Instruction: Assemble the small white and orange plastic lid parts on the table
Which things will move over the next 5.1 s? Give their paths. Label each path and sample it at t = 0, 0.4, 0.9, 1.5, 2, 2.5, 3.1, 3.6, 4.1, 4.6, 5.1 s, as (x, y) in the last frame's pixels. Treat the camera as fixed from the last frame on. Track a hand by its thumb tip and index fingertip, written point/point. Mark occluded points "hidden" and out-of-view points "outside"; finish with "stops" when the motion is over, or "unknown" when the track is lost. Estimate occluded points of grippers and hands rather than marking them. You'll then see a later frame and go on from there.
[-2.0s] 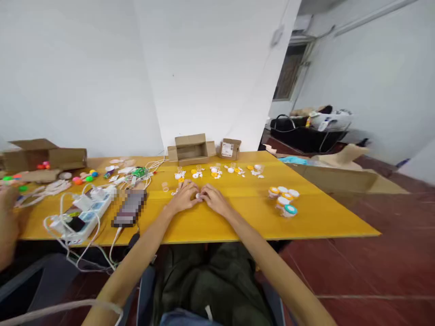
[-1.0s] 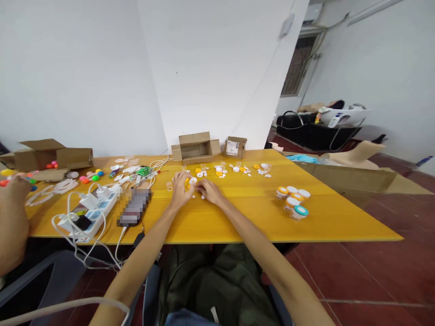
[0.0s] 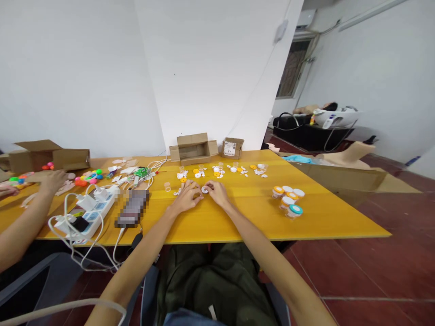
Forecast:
white round plastic disc: (205, 189) (202, 192) (202, 192) (202, 192) (202, 192) (202, 192) (202, 192) (201, 191) (195, 188) hidden hidden
small clear plastic cup: (167, 187) (167, 187) (167, 187) (167, 187) (167, 187) (167, 187) (167, 187) (167, 187) (164, 183) (161, 180) hidden
left hand: (202, 198)/(202, 199) (201, 189)/(202, 193) (199, 185)/(201, 188) (199, 186)/(200, 189) (197, 187)/(198, 191) (196, 192)/(200, 196) (196, 193)/(199, 196) (195, 191)/(198, 194) (176, 176)/(179, 175) (164, 176)/(166, 177) (174, 178)/(175, 180)
right hand: (203, 188)/(202, 189) (202, 186)/(200, 189) (196, 187)/(197, 188) (198, 188)/(198, 188) (203, 189)/(204, 187) (205, 191)/(205, 191) (204, 193)/(201, 191) (200, 194)/(199, 192) (188, 201)/(189, 185) (180, 200)/(180, 186) (180, 191)/(178, 180)

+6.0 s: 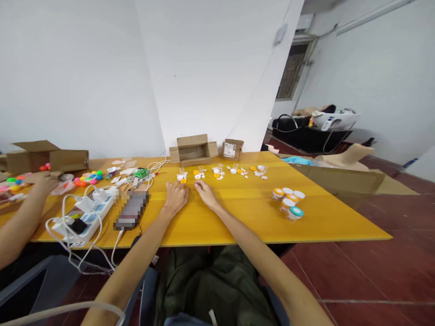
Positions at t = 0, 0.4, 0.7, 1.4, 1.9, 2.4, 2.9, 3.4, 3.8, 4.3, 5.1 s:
left hand: (186, 192)/(189, 194) (180, 190)/(183, 192) (176, 188)/(178, 191) (168, 180)/(172, 182) (168, 180)/(173, 178) (166, 179)/(171, 171) (165, 177)/(167, 167) (173, 183)/(166, 174) (173, 182)/(166, 173) (173, 180)/(166, 174) (171, 182)/(171, 176)
right hand: (192, 186)/(190, 185) (192, 187)/(190, 186) (191, 187)/(190, 187) (190, 190)/(189, 188) (190, 190)/(189, 188) (189, 190)/(188, 188) (189, 190)/(188, 188) (189, 190)/(187, 188) (189, 190)/(188, 189) (189, 190)/(188, 189) (189, 199)/(185, 199)

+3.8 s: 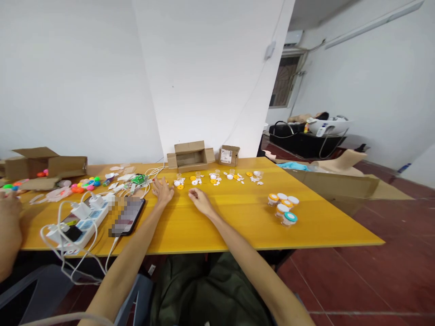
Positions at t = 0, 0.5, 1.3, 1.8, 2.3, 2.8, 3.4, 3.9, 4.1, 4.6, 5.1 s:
left hand: (171, 187)/(164, 178) (171, 186)/(164, 179) (169, 188)/(169, 181) (173, 189)/(176, 185) (176, 190)/(178, 188) (178, 192)/(181, 191) (185, 194)/(186, 193) (193, 199)/(196, 199) (194, 199)/(197, 200) (193, 198)/(196, 200) (189, 195)/(192, 197)
right hand: (187, 196)/(186, 194) (187, 196)/(185, 194) (186, 205)/(183, 205) (186, 207)/(184, 207) (186, 208)/(184, 207) (193, 216)/(190, 209) (195, 218)/(191, 210) (209, 229)/(202, 218) (222, 225)/(216, 214) (271, 199)/(267, 201) (267, 199)/(265, 199)

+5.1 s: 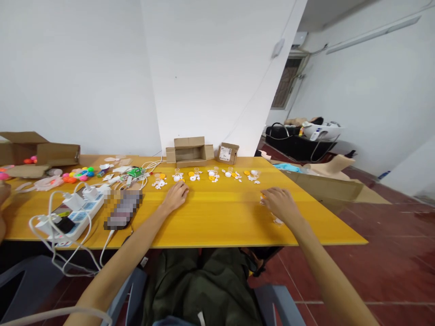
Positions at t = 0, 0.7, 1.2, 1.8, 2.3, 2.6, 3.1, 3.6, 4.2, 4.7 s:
small container with orange and white lid: (263, 198) (229, 202) (197, 193) stops
left hand: (186, 191)/(189, 193) (184, 191)/(186, 186) (197, 200)/(196, 197) (197, 200)/(196, 198) (197, 199)/(197, 197) (197, 200)/(195, 196) (197, 193)/(194, 196) (198, 197)/(195, 195) (198, 197)/(198, 193) (198, 197)/(198, 192)
right hand: (262, 197)/(260, 198) (227, 203)/(224, 201) (193, 195)/(194, 191) (193, 198)/(195, 193) (193, 198)/(194, 193) (194, 198)/(196, 193) (192, 202)/(195, 196) stops

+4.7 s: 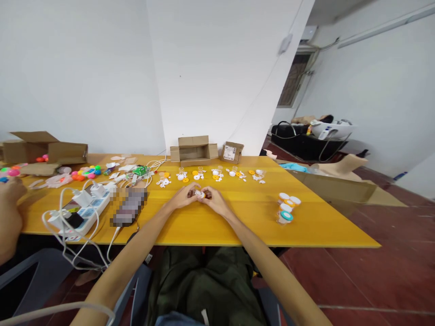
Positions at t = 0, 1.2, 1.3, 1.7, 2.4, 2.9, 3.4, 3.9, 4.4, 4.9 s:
left hand: (202, 195)/(201, 191) (200, 190)/(192, 198) (200, 190)/(192, 198) (195, 189)/(192, 193) (184, 191)/(185, 190) (180, 181)/(180, 183) (165, 187)/(166, 182) (163, 187)/(167, 183) (176, 179)/(180, 179) (181, 190)/(184, 189)

